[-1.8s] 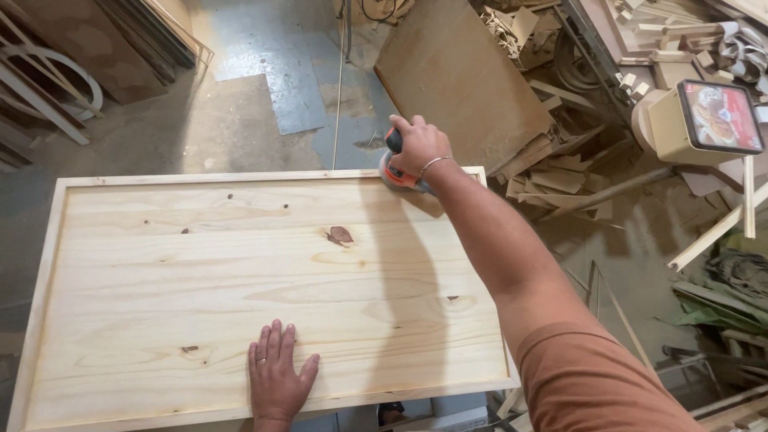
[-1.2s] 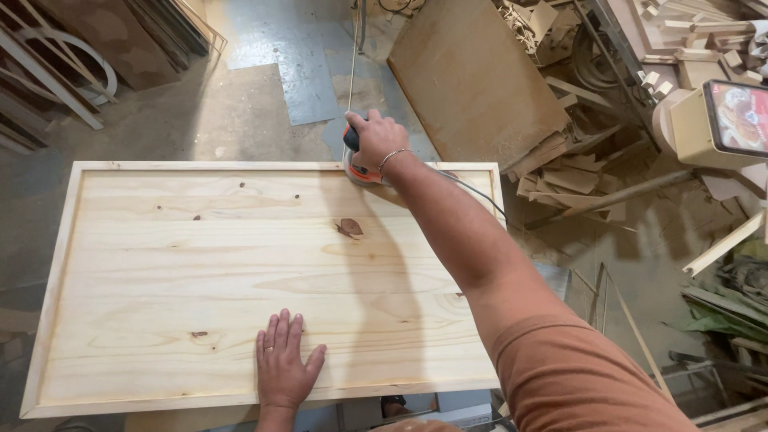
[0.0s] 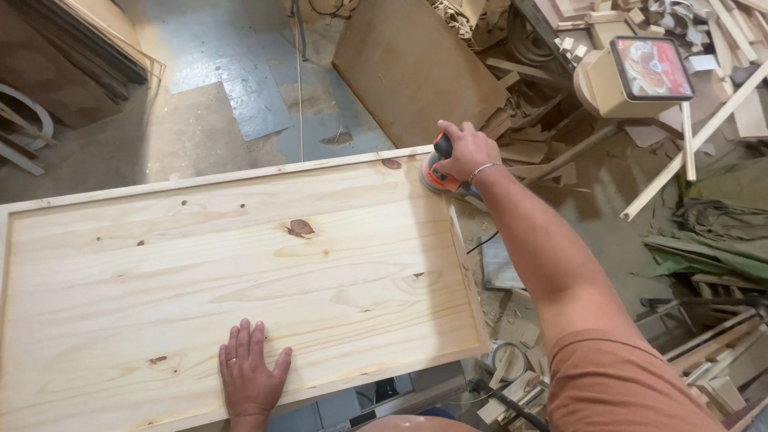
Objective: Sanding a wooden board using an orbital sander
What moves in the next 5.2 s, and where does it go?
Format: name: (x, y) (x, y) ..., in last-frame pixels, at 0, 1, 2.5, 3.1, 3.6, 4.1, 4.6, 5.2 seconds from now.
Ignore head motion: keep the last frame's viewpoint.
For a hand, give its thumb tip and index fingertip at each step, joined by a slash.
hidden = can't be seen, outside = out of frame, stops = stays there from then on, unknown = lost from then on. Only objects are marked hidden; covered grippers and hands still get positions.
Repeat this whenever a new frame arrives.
orange and grey orbital sander: (443, 168) (486, 349) outside outside outside (347, 399) (398, 357) (334, 390)
pine board with raised rim: (240, 288) (240, 288) (244, 274) (214, 292) (180, 333) stops
left hand: (287, 351)/(259, 324) (281, 363)/(254, 334) outside outside outside outside outside outside/(142, 400)
right hand: (441, 166)/(441, 124) (484, 361)/(492, 311) outside/(297, 395) outside/(203, 418) outside/(246, 399) (341, 406)/(367, 357) (398, 356)/(421, 319) (331, 396)/(352, 349)

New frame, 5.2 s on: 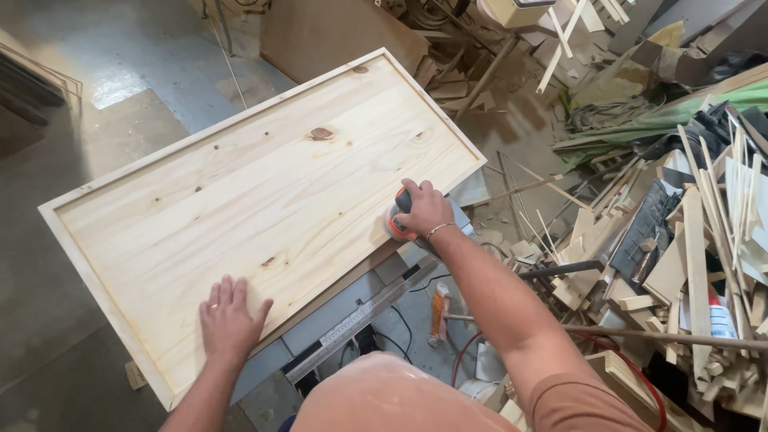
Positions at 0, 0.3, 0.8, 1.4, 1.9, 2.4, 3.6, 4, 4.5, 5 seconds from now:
orange and grey orbital sander: (401, 215) (371, 236) (317, 273) (349, 244) (416, 197) (466, 170) (367, 254) (330, 295) (277, 322) (268, 319)
pine board with raised rim: (264, 214) (264, 214) (264, 214) (264, 214) (264, 214) (264, 214) (264, 214) (264, 214) (264, 214) (290, 199)
left hand: (274, 299)/(246, 280) (252, 323)/(221, 297) (253, 321)/(222, 295) (256, 318)/(225, 292) (259, 315)/(228, 290) (260, 315)/(230, 292) outside outside outside (166, 371)/(169, 374)
right hand: (401, 216)/(405, 183) (371, 241)/(373, 205) (314, 281)/(310, 243) (346, 254)/(349, 214) (417, 201)/(420, 165) (466, 167)/(472, 137) (368, 260)/(363, 219) (330, 304)/(319, 259) (280, 333)/(261, 289) (270, 330)/(254, 287)

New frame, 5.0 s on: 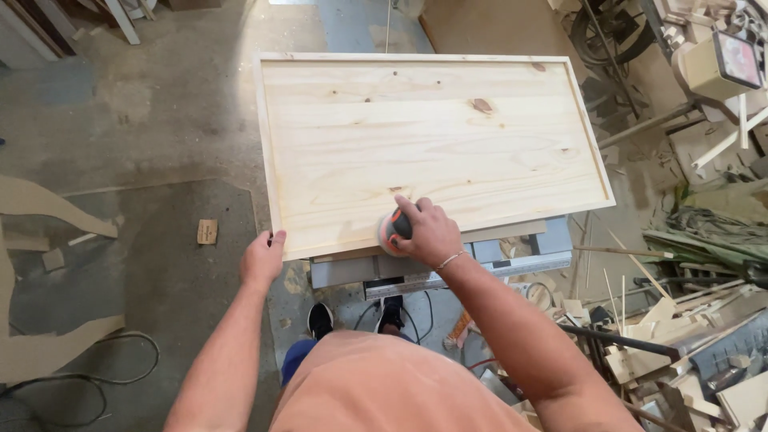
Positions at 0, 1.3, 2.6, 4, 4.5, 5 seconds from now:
orange and grey orbital sander: (397, 232) (370, 240) (471, 220) (326, 249) (362, 238) (463, 219)
right hand: (395, 241)/(398, 200) (370, 250)/(365, 208) (470, 220)/(486, 186) (327, 263)/(321, 219) (361, 251)/(363, 208) (458, 223)/(472, 185)

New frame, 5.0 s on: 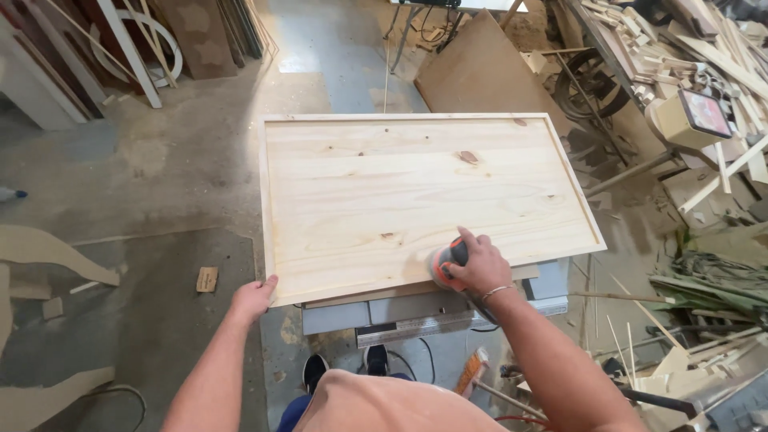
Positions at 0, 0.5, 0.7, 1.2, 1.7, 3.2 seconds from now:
orange and grey orbital sander: (451, 263) (476, 259) (448, 264) (359, 284) (286, 295) (403, 274)
pine board with raised rim: (420, 198) (431, 194) (431, 193) (423, 191) (407, 191) (392, 199)
right hand: (446, 267)/(459, 230) (474, 262)/(481, 226) (448, 271)/(452, 232) (360, 294)/(363, 251) (287, 310)/(286, 265) (399, 277)/(420, 239)

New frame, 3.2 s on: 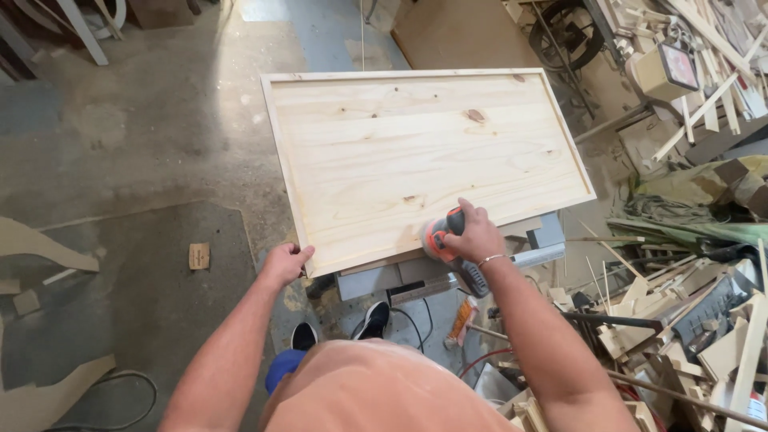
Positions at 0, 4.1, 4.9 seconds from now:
orange and grey orbital sander: (446, 235) (556, 206) (458, 222)
left hand: (312, 247)/(305, 255) (300, 247)/(293, 266) (302, 245)/(292, 250)
right hand: (445, 238)/(458, 200) (562, 205)/(574, 179) (456, 226)/(465, 191)

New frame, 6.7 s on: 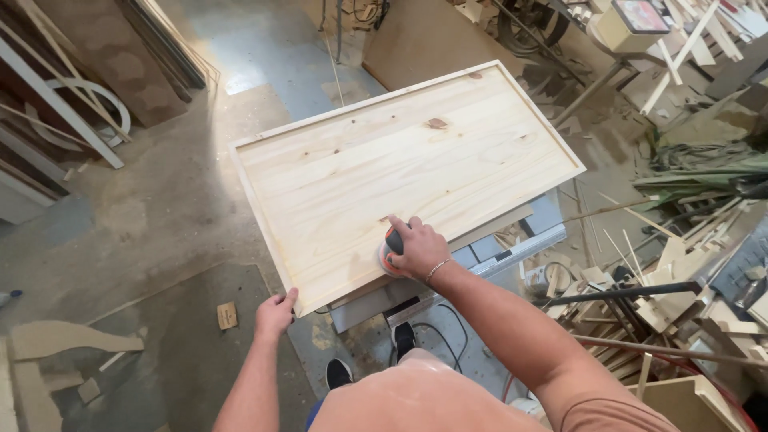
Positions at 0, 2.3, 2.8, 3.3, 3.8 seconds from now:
orange and grey orbital sander: (394, 250) (582, 163) (583, 162) (539, 173) (488, 193)
pine board with raised rim: (402, 178) hidden (386, 189) (431, 161) (444, 146)
right hand: (391, 259)/(392, 219) (585, 156)/(598, 134) (585, 156)/(594, 133) (536, 173)/(542, 144) (489, 198)/(483, 164)

